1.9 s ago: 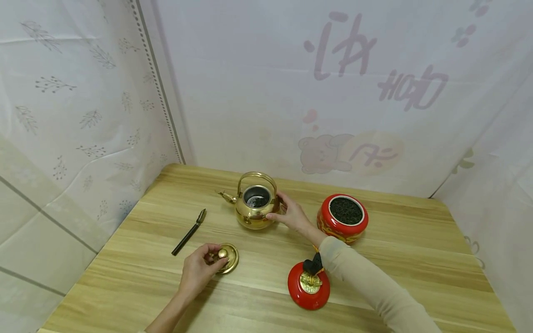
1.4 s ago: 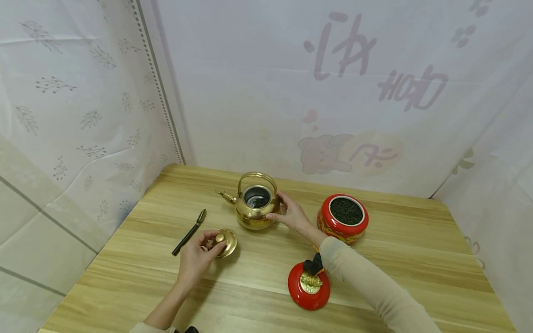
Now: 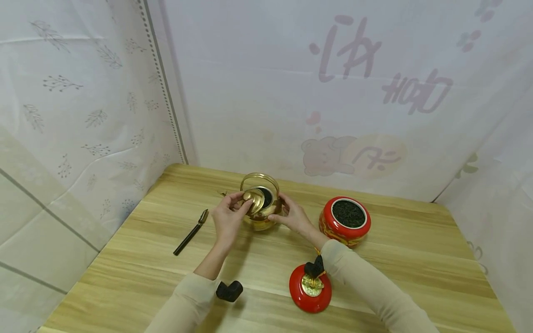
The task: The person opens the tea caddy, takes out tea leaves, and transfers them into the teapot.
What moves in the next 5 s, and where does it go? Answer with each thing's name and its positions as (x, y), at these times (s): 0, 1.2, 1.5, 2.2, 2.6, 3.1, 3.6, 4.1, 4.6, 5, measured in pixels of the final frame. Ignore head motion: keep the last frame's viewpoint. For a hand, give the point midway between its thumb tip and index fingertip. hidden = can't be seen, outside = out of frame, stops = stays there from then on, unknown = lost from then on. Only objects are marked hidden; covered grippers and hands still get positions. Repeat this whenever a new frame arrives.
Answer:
left hand: (241, 197) (252, 190) (253, 191) (253, 192) (254, 192) (254, 192) (253, 193) (253, 193) (248, 197) (251, 212)

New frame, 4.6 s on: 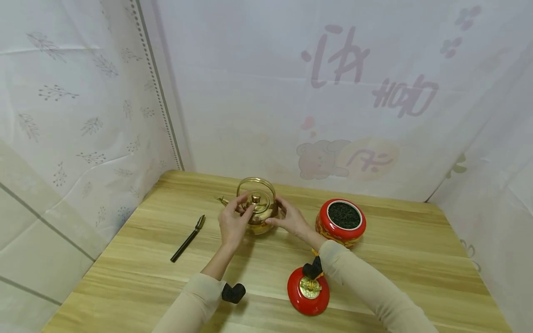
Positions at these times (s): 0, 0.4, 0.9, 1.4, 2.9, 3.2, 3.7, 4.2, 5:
left hand: (245, 201) (247, 215) (268, 236) (286, 257) (308, 286) stops
right hand: (263, 208) (270, 206) (288, 206) (317, 208) (360, 220) (359, 221) (355, 223) stops

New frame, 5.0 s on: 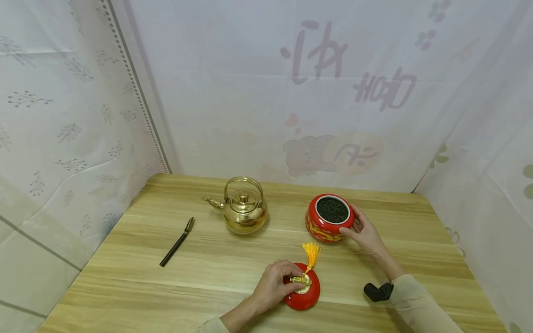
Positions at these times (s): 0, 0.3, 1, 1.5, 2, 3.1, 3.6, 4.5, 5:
red tea caddy lid with yellow tassel: (300, 286) (298, 282) (295, 245) (301, 224) (308, 209) (331, 206) (334, 208) (336, 211) (336, 212)
left hand: (298, 285) (295, 279) (291, 240) (296, 219) (303, 203) (327, 198) (331, 200) stops

